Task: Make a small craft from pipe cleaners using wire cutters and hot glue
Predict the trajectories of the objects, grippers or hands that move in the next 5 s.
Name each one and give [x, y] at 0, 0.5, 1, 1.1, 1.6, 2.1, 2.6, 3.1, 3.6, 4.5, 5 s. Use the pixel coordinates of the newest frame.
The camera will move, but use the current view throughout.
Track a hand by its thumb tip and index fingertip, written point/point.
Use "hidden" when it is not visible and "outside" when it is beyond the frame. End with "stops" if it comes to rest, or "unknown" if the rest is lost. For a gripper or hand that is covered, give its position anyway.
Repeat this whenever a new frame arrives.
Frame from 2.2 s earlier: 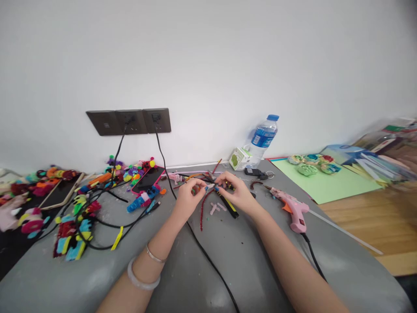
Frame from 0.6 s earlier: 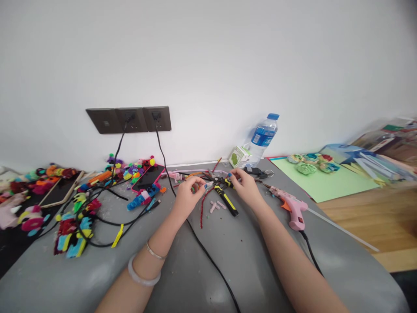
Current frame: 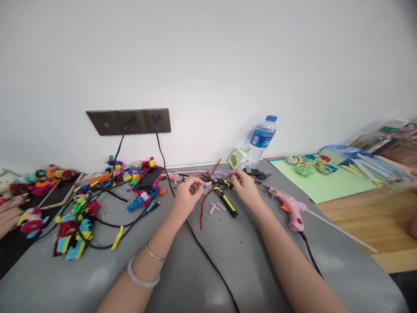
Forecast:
short pink pipe cleaner piece: [207, 184] [207, 184] [209, 183] [209, 184] [209, 184] [207, 183] [201, 178] [205, 180] [206, 181] [211, 186] [211, 185]
left hand: [202, 187]/[203, 187] [201, 187]/[203, 187] [202, 187]/[203, 188] [201, 187]/[203, 188] [201, 187]/[203, 188] [200, 186]/[203, 188] [194, 183]/[196, 182] [198, 185]/[200, 186] [199, 186]/[201, 186] [204, 188]/[206, 188] [205, 188]/[207, 188]
right hand: [232, 176]/[229, 178] [232, 175]/[229, 177] [229, 177]/[228, 178] [229, 177]/[228, 178] [228, 177]/[227, 178] [226, 182]/[225, 179] [226, 182]/[224, 180] [226, 182]/[224, 178] [226, 181]/[225, 178] [215, 188]/[215, 185] [215, 187]/[217, 186]

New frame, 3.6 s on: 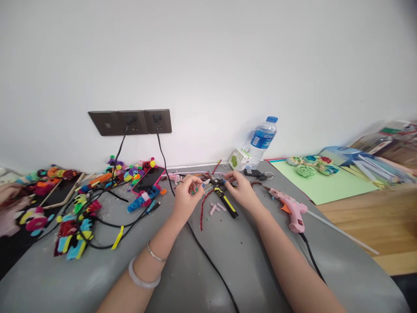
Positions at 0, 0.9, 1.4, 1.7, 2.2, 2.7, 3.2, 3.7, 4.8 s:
right hand: [227, 183]/[225, 179] [215, 189]/[215, 186] stops

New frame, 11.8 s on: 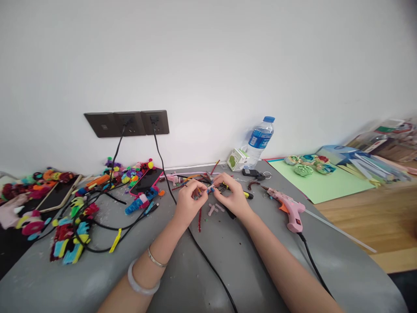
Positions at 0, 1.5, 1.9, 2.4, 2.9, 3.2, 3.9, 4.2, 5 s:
black and yellow wire cutters: [224, 190] [247, 169] [233, 182] [222, 183] [219, 187] [220, 186] [220, 187] [220, 187] [221, 183]
short pink pipe cleaner piece: [210, 187] [192, 174] [193, 175] [192, 174] [193, 176] [193, 176] [195, 176] stops
left hand: [204, 191]/[206, 192] [191, 177]/[191, 177] [192, 177]/[191, 179] [190, 176]/[189, 176] [191, 177]/[191, 177] [191, 177]/[191, 177] [193, 178]/[192, 177] [193, 178]/[192, 178] [196, 178]/[196, 180]
right hand: [214, 187]/[216, 189] [248, 168]/[232, 163] [227, 185]/[222, 182] [222, 193]/[221, 185] [220, 196]/[217, 186] [222, 195]/[217, 186] [221, 196]/[217, 187] [221, 195]/[218, 189] [224, 190]/[224, 186]

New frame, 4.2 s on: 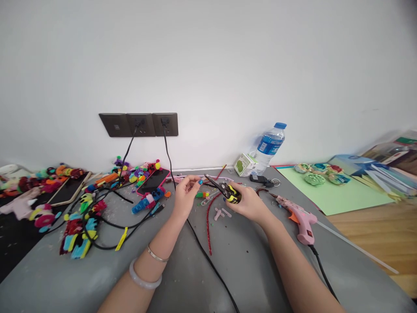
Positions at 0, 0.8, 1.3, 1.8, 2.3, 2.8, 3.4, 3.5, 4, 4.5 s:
black and yellow wire cutters: [227, 191] [228, 188] [231, 187] [246, 187] [233, 195] stops
short pink pipe cleaner piece: [203, 179] [205, 180] [204, 180] [211, 184] stops
left hand: [202, 181]/[200, 181] [204, 181]/[204, 183] [206, 183]/[206, 183] [208, 186]/[211, 188] [205, 186]/[210, 187] [206, 187]/[210, 188] [206, 188]/[209, 191] [207, 188]/[209, 191] [205, 185]/[210, 186] [206, 185]/[210, 187]
right hand: [228, 200]/[225, 193] [231, 195]/[232, 190] [231, 196]/[230, 189] [241, 195]/[240, 191] [233, 204]/[226, 194] [233, 203]/[226, 191] [233, 202]/[229, 192] [233, 202]/[229, 191] [234, 201]/[229, 191] [234, 203]/[231, 195]

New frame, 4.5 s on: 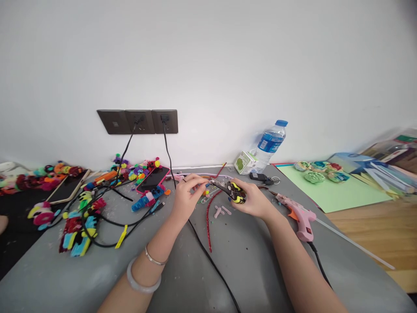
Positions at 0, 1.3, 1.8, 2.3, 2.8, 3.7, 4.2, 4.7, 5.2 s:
short pink pipe cleaner piece: [208, 183] [212, 182] [211, 184] [217, 187] [207, 182] [202, 177] [209, 181] stops
left hand: [206, 183]/[210, 185] [204, 185]/[209, 183] [204, 185]/[209, 185] [207, 188]/[212, 187] [203, 185]/[202, 183] [199, 178]/[198, 178] [204, 181]/[203, 181] stops
right hand: [234, 201]/[230, 192] [231, 192]/[235, 182] [231, 183]/[227, 181] [225, 187]/[222, 186] [228, 196]/[234, 184] [236, 194]/[230, 174] [229, 199]/[222, 185] [228, 201]/[221, 188] [229, 200]/[223, 189]

